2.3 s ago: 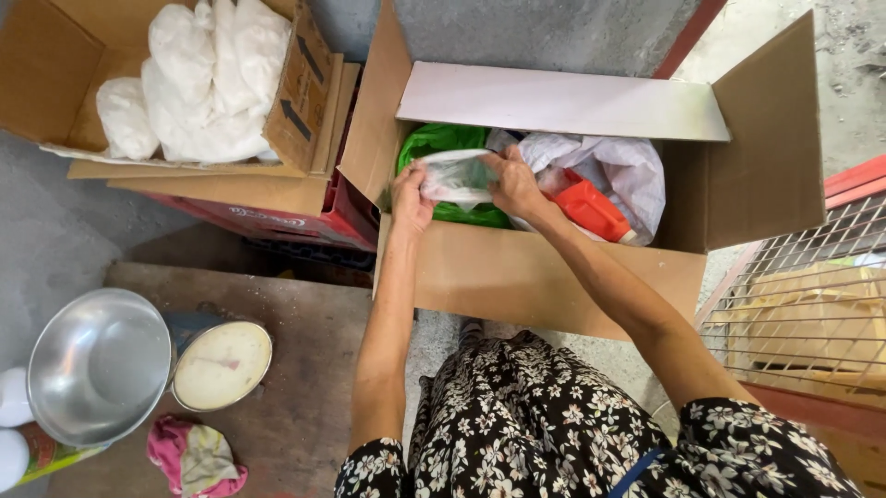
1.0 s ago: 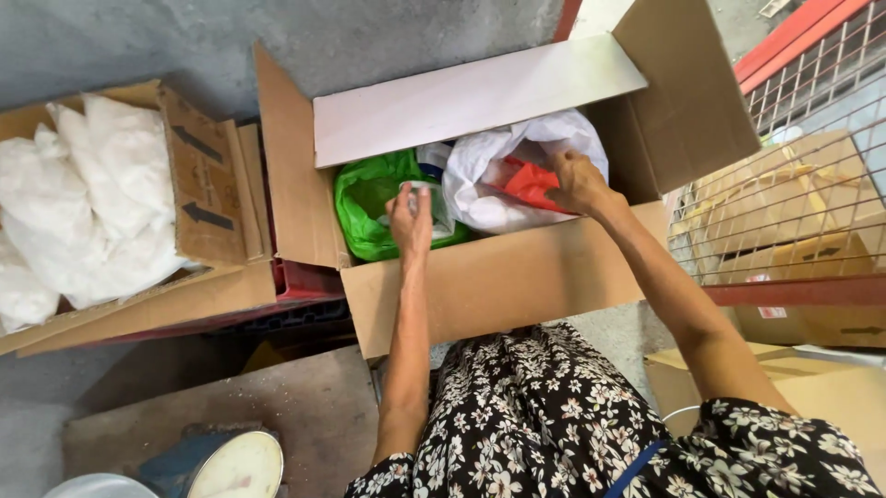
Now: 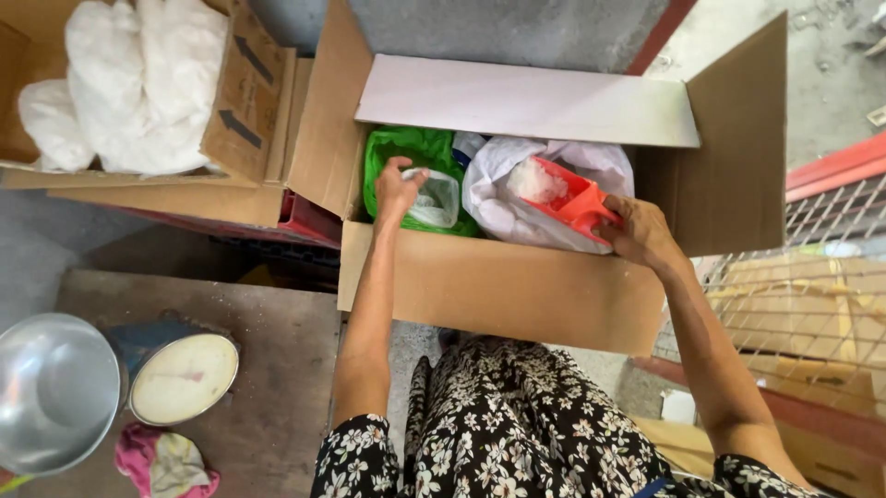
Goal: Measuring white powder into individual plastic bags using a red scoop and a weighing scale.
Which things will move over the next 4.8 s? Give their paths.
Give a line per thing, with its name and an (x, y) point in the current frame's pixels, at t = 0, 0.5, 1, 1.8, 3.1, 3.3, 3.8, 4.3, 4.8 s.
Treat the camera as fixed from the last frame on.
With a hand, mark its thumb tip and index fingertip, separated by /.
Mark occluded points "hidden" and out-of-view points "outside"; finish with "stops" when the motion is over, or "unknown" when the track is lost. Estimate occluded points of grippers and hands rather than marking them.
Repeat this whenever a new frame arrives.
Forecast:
small clear plastic bag: (432, 198) (435, 189) (389, 187) (51, 393) (50, 415) (62, 411) (55, 420) (49, 443) (49, 443)
red plastic scoop: (570, 199) (496, 217) (351, 265) outside outside outside outside outside (438, 291)
left hand: (426, 170)/(413, 166) (417, 158)/(421, 161) (378, 181)/(388, 175) outside outside outside outside (7, 401)/outside (340, 244)/(341, 233)
right hand: (598, 229)/(614, 220) (545, 236)/(564, 228) (458, 230)/(468, 217) (102, 337)/(71, 321) outside outside (17, 377)/outside (130, 324)/(126, 300) (536, 237)/(560, 211)

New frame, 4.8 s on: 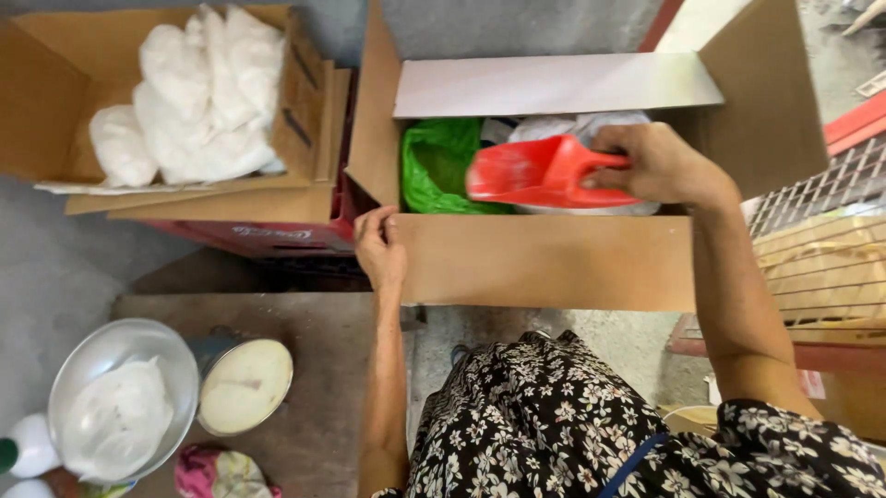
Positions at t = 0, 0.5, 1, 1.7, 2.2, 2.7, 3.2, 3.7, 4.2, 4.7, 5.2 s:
small clear plastic bag: (119, 418) (119, 418) (119, 418) (119, 418) (119, 418) (119, 418) (119, 418) (141, 407) (142, 408) (150, 412) (166, 405)
red plastic scoop: (544, 173) (598, 174) (571, 171) (524, 175) (540, 183) (397, 231) (202, 333) (139, 374) (94, 406) (98, 431) (113, 419)
white sack with blue stripes: (581, 138) (565, 168) (565, 165) (541, 160) (531, 178) (272, 383) stops
left hand: (390, 218)/(390, 207) (529, 161)/(495, 134) (506, 160)/(491, 150) (465, 169)/(443, 157) (471, 180)/(445, 165) (366, 279)/(359, 266) (125, 475)/(117, 469) (110, 433)/(86, 446) (80, 435)/(88, 426) (85, 442)/(97, 430) (103, 435)/(110, 425)
right hand: (582, 186)/(602, 161) (618, 178)/(620, 172) (582, 184)/(587, 170) (543, 185)/(547, 168) (575, 187)/(574, 170) (436, 219)/(432, 208) (236, 315)/(235, 298) (152, 356)/(143, 334) (106, 390)/(70, 395) (108, 401)/(74, 421) (116, 397)/(90, 410)

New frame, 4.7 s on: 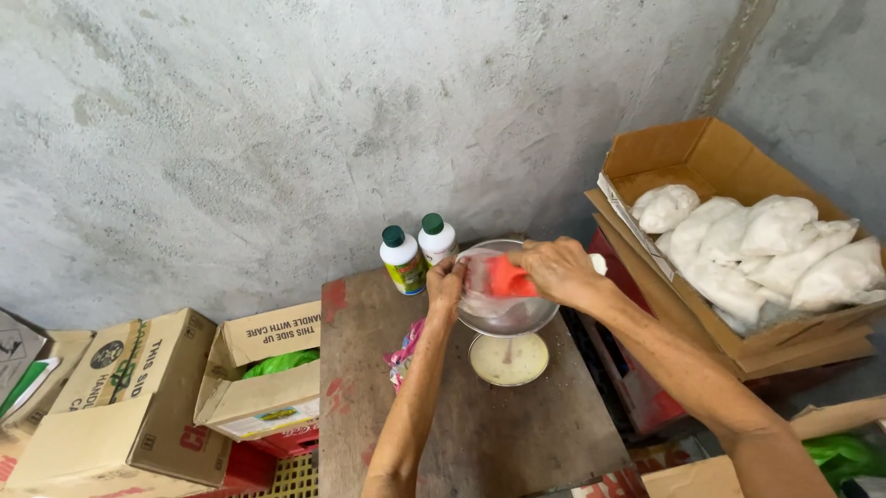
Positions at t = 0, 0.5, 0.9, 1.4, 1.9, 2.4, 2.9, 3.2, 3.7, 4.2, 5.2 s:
small clear plastic bag: (485, 286) (490, 294) (484, 290) (488, 295) (485, 289) (491, 290) (488, 285) (503, 290) (483, 294) (487, 298) (468, 267)
red plastic scoop: (511, 277) (519, 282) (507, 278) (520, 290) (518, 280) (573, 260) (579, 271) (595, 275) (637, 286) (668, 310) outside
left hand: (464, 259)/(469, 261) (468, 266)/(473, 267) (464, 271)/(468, 272) (465, 270)/(471, 272) (462, 270)/(467, 270) (455, 270)/(461, 270) (478, 275)/(461, 247) (491, 282)/(484, 258) (541, 284)/(542, 266) (543, 291)/(547, 273) (711, 410)/(728, 405)
right hand: (535, 274)/(516, 261) (537, 277)/(522, 265) (535, 272)/(515, 263) (546, 278)/(529, 276) (552, 277)/(536, 273) (609, 261)/(604, 247) (611, 275)/(613, 259) (629, 283)/(632, 266) (675, 306)/(687, 290) (709, 330)/(724, 323) outside

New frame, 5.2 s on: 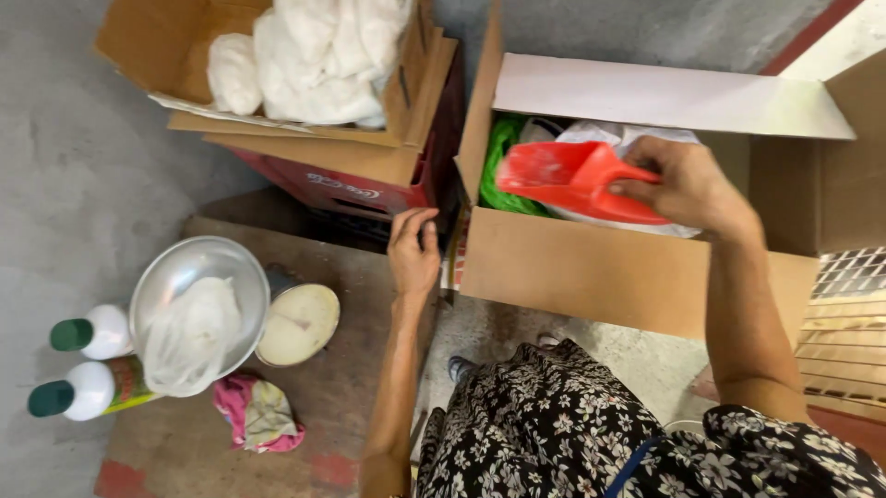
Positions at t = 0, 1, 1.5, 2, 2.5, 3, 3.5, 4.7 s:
red plastic scoop: (574, 178) (634, 185) (639, 189) (646, 192) (651, 189) (638, 187) (625, 186) (538, 189)
white sack with blue stripes: (623, 159) (644, 156) (651, 156) (664, 153) (656, 155) (680, 162) (605, 153) (605, 195)
left hand: (428, 224)/(431, 210) (583, 160)/(560, 145) (593, 156)/(577, 142) (609, 164)/(596, 149) (596, 169)/(590, 148) (643, 176)/(640, 155) (550, 163)/(542, 131) (466, 236)/(463, 222)
right hand: (614, 189)/(621, 175) (654, 194)/(659, 182) (651, 200)/(659, 179) (666, 195)/(669, 186) (661, 195)/(671, 182) (655, 189)/(657, 186) (648, 200)/(652, 186) (582, 187)/(583, 175)

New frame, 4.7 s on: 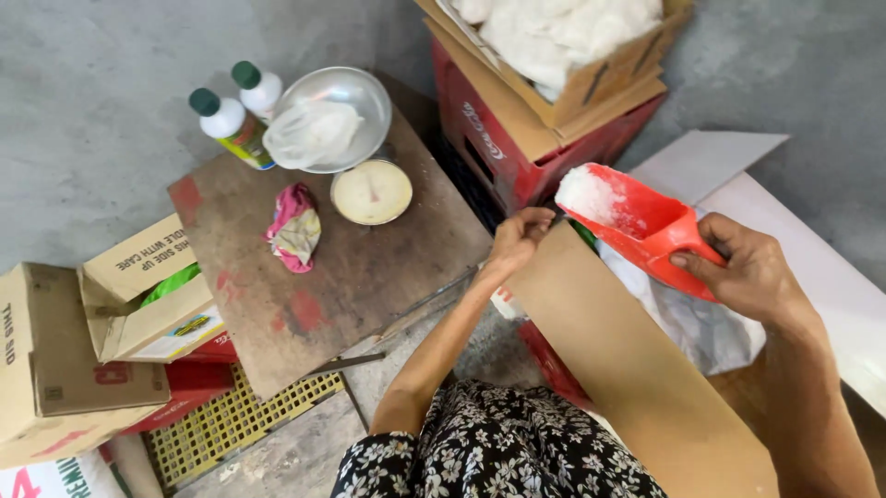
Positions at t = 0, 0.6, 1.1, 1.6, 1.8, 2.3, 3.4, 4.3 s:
small clear plastic bag: (313, 133) (314, 126) (325, 126) (314, 123) (317, 127) (319, 129) (317, 117) (337, 114)
red plastic scoop: (641, 230) (428, 108) (353, 106) (328, 94) (316, 97) (321, 106) (368, 99) (780, 327)
left hand: (543, 227)/(550, 215) (262, 110)/(252, 97) (281, 112)/(271, 103) (273, 97)/(268, 86) (274, 93)/(269, 83) (275, 91)/(272, 79) (284, 102)/(266, 74) (620, 267)/(611, 231)
right hand: (679, 257)/(689, 249) (460, 115)/(475, 97) (374, 108)/(381, 86) (350, 91)/(327, 72) (335, 90)/(309, 73) (335, 99)/(322, 88) (400, 110)/(404, 90) (806, 356)/(826, 361)

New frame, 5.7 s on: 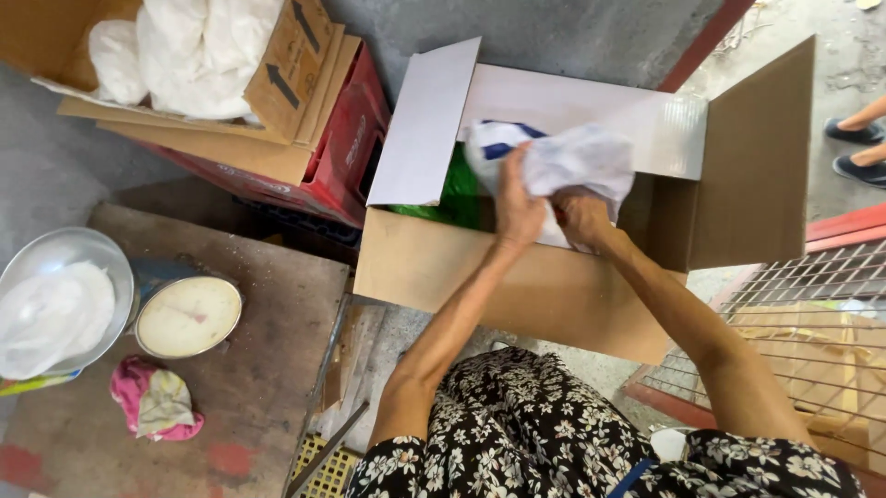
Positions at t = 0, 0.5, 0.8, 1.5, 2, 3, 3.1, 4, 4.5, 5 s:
small clear plastic bag: (53, 317) (53, 317) (53, 317) (53, 317) (53, 317) (53, 317) (53, 317) (88, 342) (75, 349) (97, 340)
red plastic scoop: hidden (569, 198) (564, 202) (553, 209) (584, 213) (401, 212) (339, 228) outside outside outside
white sack with blue stripes: (556, 169) (531, 177) (552, 164) (512, 165) (500, 183) (500, 232) (500, 232) (500, 232) hidden hidden
left hand: (534, 188)/(522, 143) (486, 178)/(475, 146) (563, 183)/(560, 143) (462, 183)/(483, 138) (457, 188)/(456, 179) (343, 297)/(349, 275) (269, 326)/(267, 305) outside outside outside
right hand: (561, 202)/(553, 187) (584, 200)/(586, 189) (567, 201)/(563, 183) (584, 218)/(591, 204) (616, 226)/(624, 217) (439, 211)/(442, 194) (380, 221)/(384, 205) outside outside/(1, 367) outside

